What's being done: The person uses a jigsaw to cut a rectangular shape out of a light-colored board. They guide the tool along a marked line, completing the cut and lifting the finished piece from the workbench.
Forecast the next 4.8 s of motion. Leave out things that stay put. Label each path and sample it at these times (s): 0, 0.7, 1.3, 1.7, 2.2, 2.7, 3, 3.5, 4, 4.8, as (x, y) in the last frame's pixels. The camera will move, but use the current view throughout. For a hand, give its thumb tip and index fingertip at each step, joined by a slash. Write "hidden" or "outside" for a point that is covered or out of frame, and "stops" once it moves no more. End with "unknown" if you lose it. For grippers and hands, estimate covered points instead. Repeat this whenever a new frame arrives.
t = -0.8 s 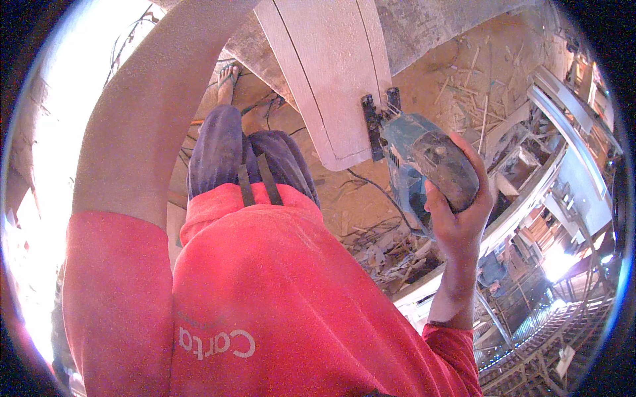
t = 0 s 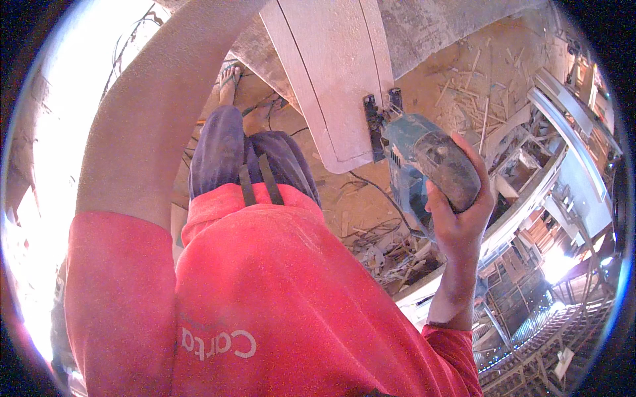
teal electric jigsaw: (424, 167) (419, 160) (462, 214) (419, 214) (379, 217) (373, 205) (363, 187) (300, 188) (160, 193) hidden
rounded rectangular wooden frame: (331, 58) (331, 58) (331, 58) (331, 58) (325, 34) outside hidden hidden hidden hidden
right hand: (432, 181)/(451, 139) (430, 177)/(450, 131) (471, 254)/(510, 224) (429, 230)/(449, 224) (390, 217)/(407, 210) (380, 202)/(398, 195) (370, 185)/(395, 177) (317, 170)/(340, 160) (194, 140)/(210, 96) unknown

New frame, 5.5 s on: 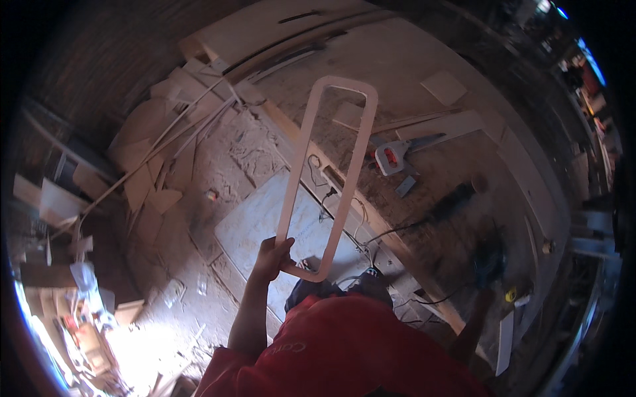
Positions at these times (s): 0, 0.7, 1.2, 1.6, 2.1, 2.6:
rounded rectangular wooden frame: (327, 177) (311, 131) (329, 99) (333, 110) (331, 109) (326, 106)
handsaw with white handle: (402, 150) (402, 150) (402, 145) (408, 153) (426, 148) (420, 150)
left hand: (292, 239)/(288, 249) (285, 179)/(280, 189) (295, 131)/(288, 140) (297, 130)/(294, 135) (280, 137)/(275, 124) (246, 226)/(272, 198)
right hand: (480, 289)/(486, 286) (433, 256)/(438, 252) (377, 178)/(395, 163) (376, 185)/(392, 178) (399, 175)/(413, 172) (377, 223)/(389, 215)

